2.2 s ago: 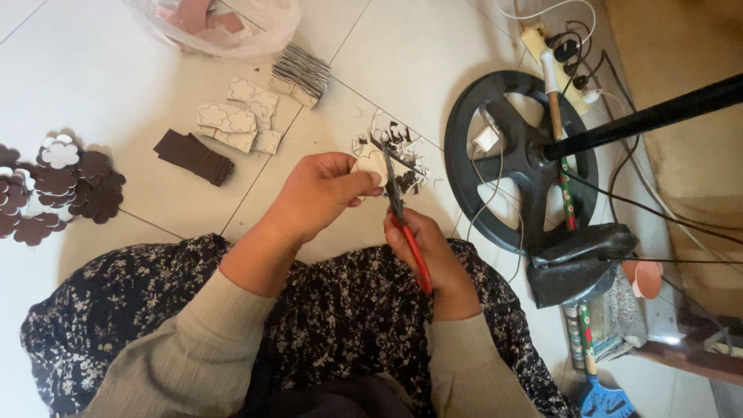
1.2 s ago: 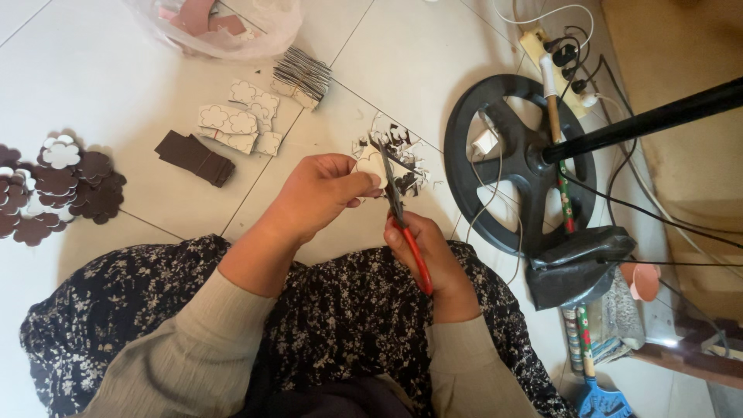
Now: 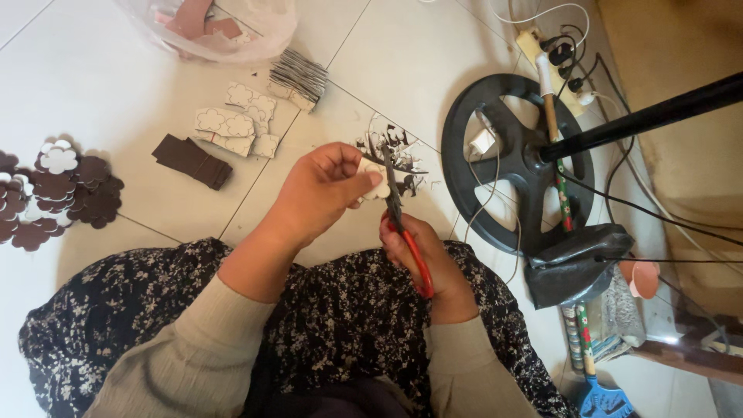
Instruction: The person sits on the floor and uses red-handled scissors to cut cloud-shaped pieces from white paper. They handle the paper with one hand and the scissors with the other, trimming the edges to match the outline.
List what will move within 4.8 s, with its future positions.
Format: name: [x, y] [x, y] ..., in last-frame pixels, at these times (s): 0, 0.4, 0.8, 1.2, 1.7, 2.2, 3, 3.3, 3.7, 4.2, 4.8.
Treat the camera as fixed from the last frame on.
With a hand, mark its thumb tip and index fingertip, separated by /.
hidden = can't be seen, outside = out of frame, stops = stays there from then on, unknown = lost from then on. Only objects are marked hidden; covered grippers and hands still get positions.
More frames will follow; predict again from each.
white flower-outlined paper piece: [373, 180] [392, 195] [395, 195] [389, 194] [383, 197] [381, 185] [375, 168] [374, 169] [373, 168] [366, 164] [379, 165]
left hand: [375, 177]/[369, 171] [389, 190]/[380, 179] [391, 192]/[378, 185] [387, 192]/[380, 179] [380, 194]/[381, 188] [382, 190]/[377, 174] [380, 177]/[378, 181] [377, 177]/[378, 179] [378, 176]/[376, 178] [372, 172]/[372, 174] [382, 178]/[378, 190]
right hand: [385, 234]/[382, 239] [400, 236]/[385, 240] [393, 223]/[382, 229] [389, 227]/[387, 234] [389, 233]/[388, 236] [389, 226]/[389, 229] [385, 215]/[376, 220] [385, 217]/[381, 228] [386, 220]/[379, 228] [380, 222]/[379, 233] [388, 215]/[377, 224]

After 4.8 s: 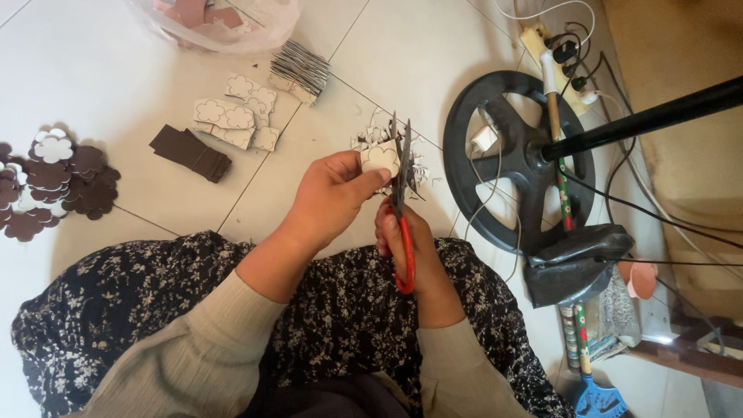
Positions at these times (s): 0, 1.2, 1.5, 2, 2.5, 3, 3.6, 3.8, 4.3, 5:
white flower-outlined paper piece: [380, 160] [381, 152] [380, 157] [377, 156] [368, 169] [369, 167] [367, 166] [371, 164] [384, 184] [394, 189]
left hand: [382, 174]/[378, 186] [381, 165]/[380, 176] [379, 167]/[377, 180] [378, 166]/[376, 178] [369, 181]/[362, 190] [369, 180]/[365, 187] [372, 182]/[363, 182] [369, 163]/[363, 160] [382, 184]/[380, 171] [394, 192]/[392, 184]
right hand: [388, 211]/[377, 220] [385, 212]/[378, 221] [384, 214]/[377, 226] [384, 214]/[378, 226] [378, 226]/[372, 232] [382, 224]/[379, 240] [387, 228]/[379, 241] [389, 228]/[383, 243] [397, 233]/[377, 237] [398, 231]/[378, 222]

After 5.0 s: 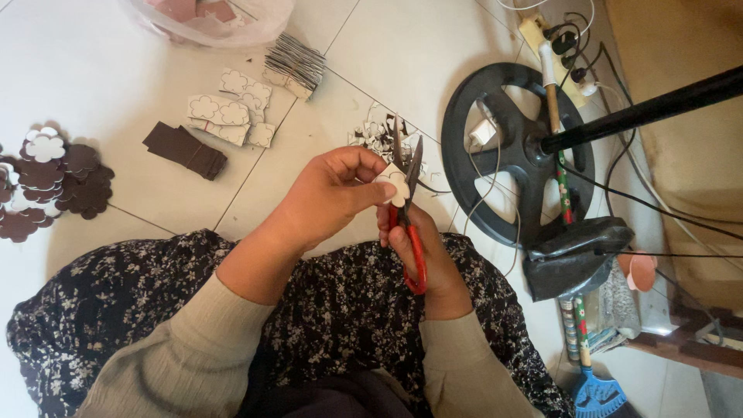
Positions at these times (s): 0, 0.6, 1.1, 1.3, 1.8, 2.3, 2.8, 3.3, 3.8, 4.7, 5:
white flower-outlined paper piece: [392, 185] [391, 184] [394, 188] [392, 187] [388, 186] [384, 187] [374, 192] [371, 188] [375, 166] [374, 165] [367, 164]
left hand: [392, 188]/[390, 179] [392, 186]/[390, 181] [397, 187]/[399, 184] [395, 184]/[398, 185] [391, 181]/[392, 181] [388, 178]/[387, 182] [376, 186]/[373, 188] [374, 181]/[374, 182] [381, 172]/[383, 177] [380, 169]/[381, 173] [374, 168]/[374, 174]
right hand: [397, 227]/[376, 218] [387, 224]/[375, 216] [395, 233]/[379, 216] [388, 231]/[381, 218] [385, 222]/[384, 227] [387, 224]/[387, 232] [381, 232]/[385, 233] [379, 229]/[387, 235] [385, 216]/[380, 222] [385, 211]/[377, 223] [382, 215]/[374, 226]

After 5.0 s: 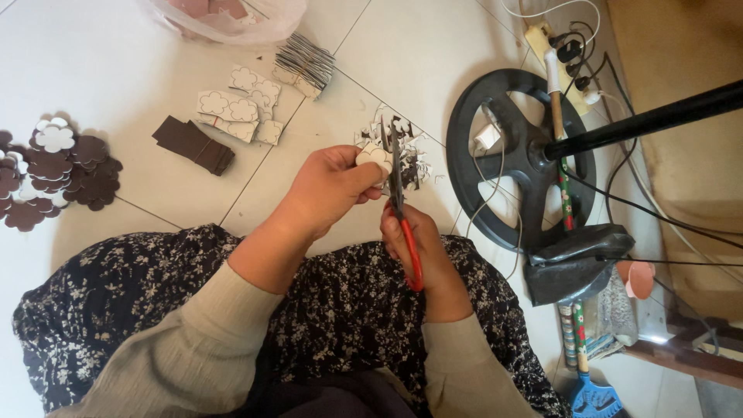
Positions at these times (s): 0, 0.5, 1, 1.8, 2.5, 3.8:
left hand: [380, 168]/[380, 174] [375, 171]/[376, 176] [380, 167]/[376, 178] [377, 169]/[377, 175] [387, 173]/[388, 177] [367, 179]/[367, 185]
right hand: [387, 215]/[378, 226] [380, 222]/[381, 231] [385, 218]/[377, 228] [379, 222]/[376, 228] [383, 215]/[378, 222] [377, 235]/[384, 240]

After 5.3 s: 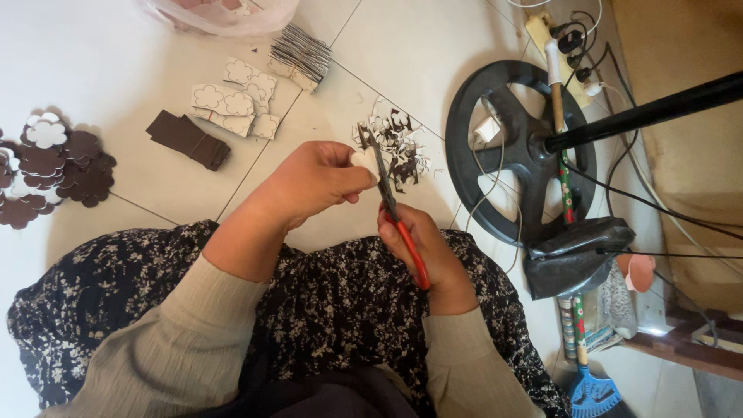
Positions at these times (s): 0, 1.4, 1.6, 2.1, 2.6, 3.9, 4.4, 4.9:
white flower-outlined paper piece: [365, 165] [388, 176] [393, 180] [390, 186] [393, 183] [389, 176] stops
left hand: [369, 177]/[370, 180] [394, 177]/[392, 176] [395, 180]/[393, 180] [390, 183]/[388, 184] [394, 179]/[397, 182] [394, 170]/[391, 173] stops
right hand: [381, 226]/[382, 234] [389, 219]/[376, 215] [400, 225]/[372, 204] [400, 233]/[377, 217] [393, 220]/[376, 206] [389, 211]/[379, 218] [390, 213]/[387, 224] [387, 220]/[383, 228]

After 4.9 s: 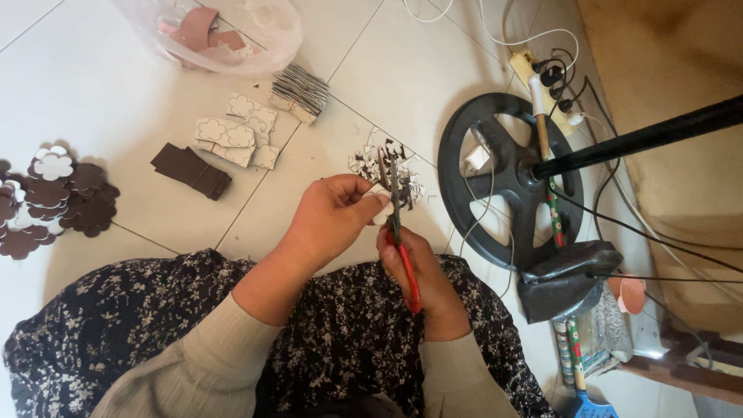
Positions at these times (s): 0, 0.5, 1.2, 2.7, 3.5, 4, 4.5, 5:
white flower-outlined paper piece: [380, 203] [377, 203] [369, 198] [377, 180] [370, 182] [365, 184] [370, 180] [372, 181]
left hand: [383, 198]/[381, 202] [384, 197]/[383, 200] [375, 196]/[372, 195] [379, 185]/[372, 195] [371, 185]/[362, 194] [366, 187]/[359, 192] [373, 189]/[371, 187] [374, 194]/[373, 198]
right hand: [383, 246]/[379, 254] [382, 240]/[378, 248] [385, 238]/[379, 249] [380, 228]/[364, 233] [378, 234]/[369, 240] [375, 238]/[374, 250] [381, 234]/[373, 242] [381, 236]/[370, 242]

